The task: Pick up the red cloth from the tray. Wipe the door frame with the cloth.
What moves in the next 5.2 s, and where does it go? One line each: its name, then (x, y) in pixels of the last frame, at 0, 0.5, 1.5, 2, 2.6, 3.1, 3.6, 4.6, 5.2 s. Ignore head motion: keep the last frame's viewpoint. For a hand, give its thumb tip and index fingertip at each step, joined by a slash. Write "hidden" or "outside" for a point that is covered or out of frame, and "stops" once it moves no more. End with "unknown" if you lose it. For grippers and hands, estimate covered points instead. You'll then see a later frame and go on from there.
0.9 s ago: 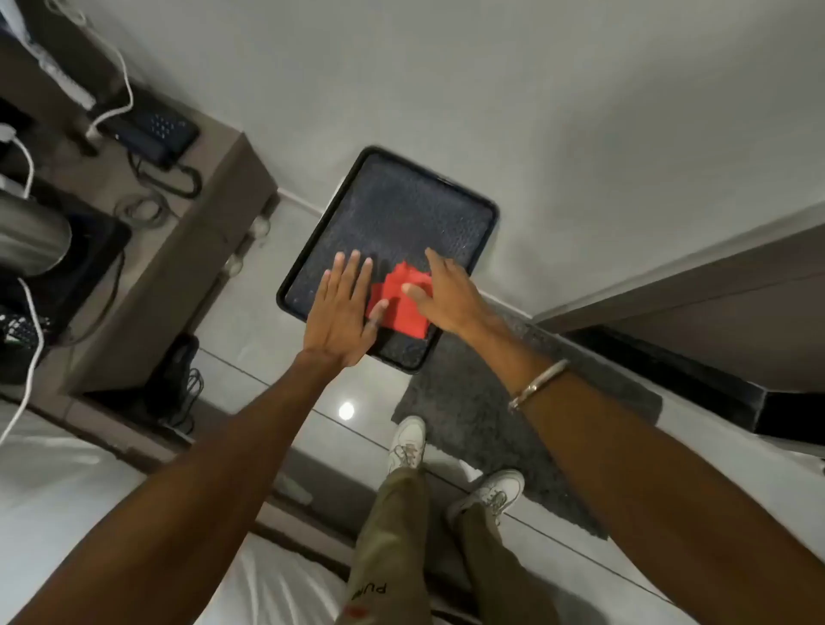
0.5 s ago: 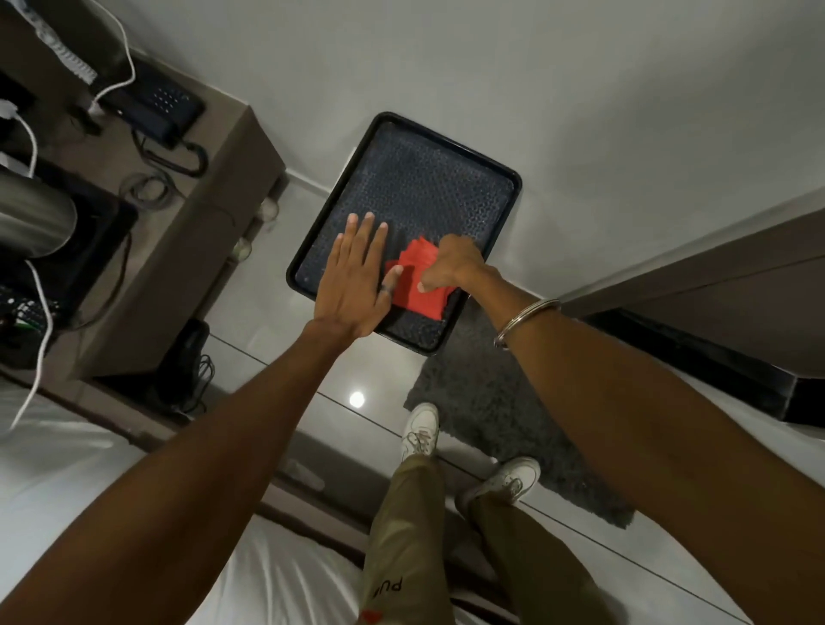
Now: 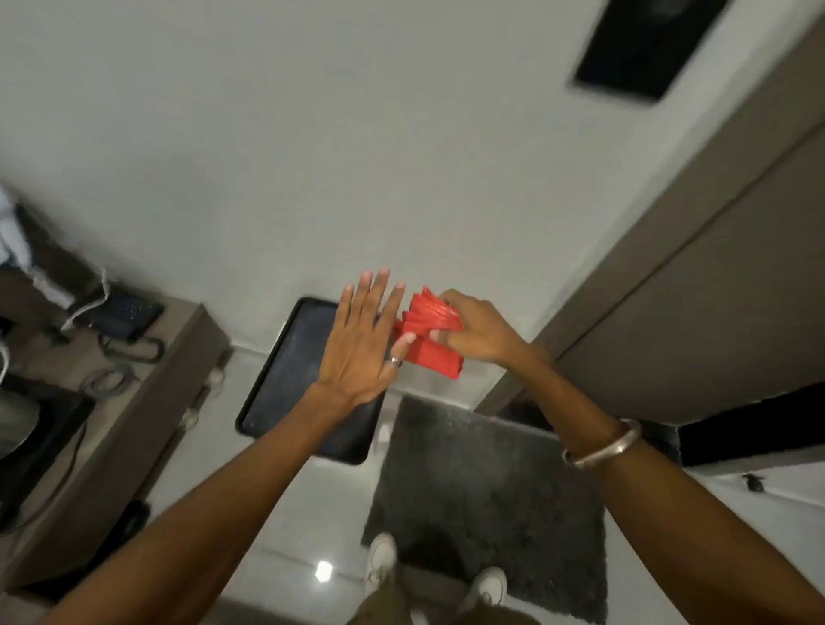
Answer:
red cloth: (431, 334) outside outside hidden hidden outside hidden hidden hidden
left hand: (421, 322)/(408, 272) outside outside unknown
right hand: (442, 325)/(444, 304) outside outside unknown

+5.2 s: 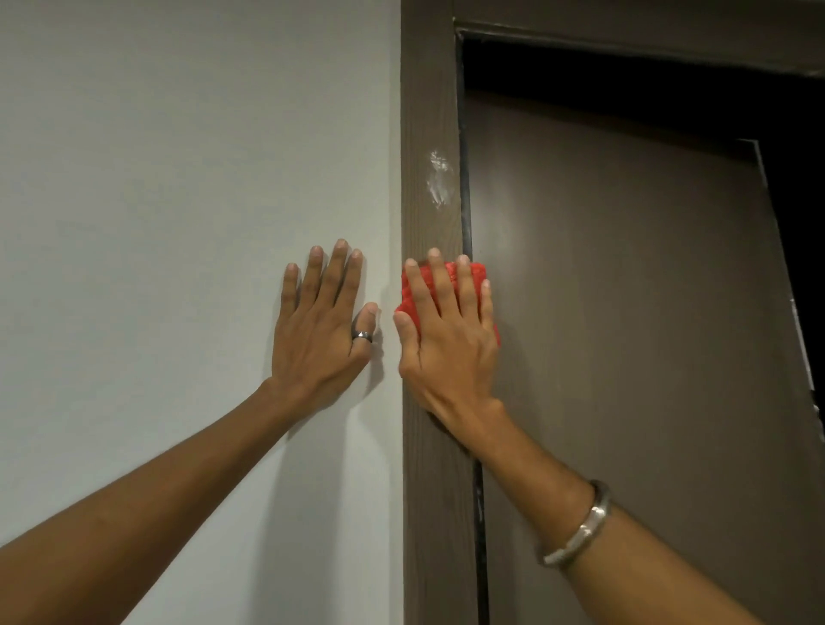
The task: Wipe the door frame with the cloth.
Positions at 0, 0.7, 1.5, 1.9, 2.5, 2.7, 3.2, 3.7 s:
red cloth: (447, 303) (442, 209) (442, 165) (442, 115) (440, 130) (442, 223) (449, 491) outside
left hand: (366, 305)/(348, 249) (364, 261)/(344, 204) (366, 224)/(347, 169) (368, 223)/(350, 167) (363, 238)/(340, 185) (368, 283)/(344, 228) (354, 471)/(339, 407) outside
right hand: (411, 307)/(425, 256) (397, 206)/(416, 160) (399, 157)/(416, 115) (401, 110)/(415, 71) (398, 123)/(414, 83) (396, 226)/(415, 179) (406, 519)/(423, 441) outside

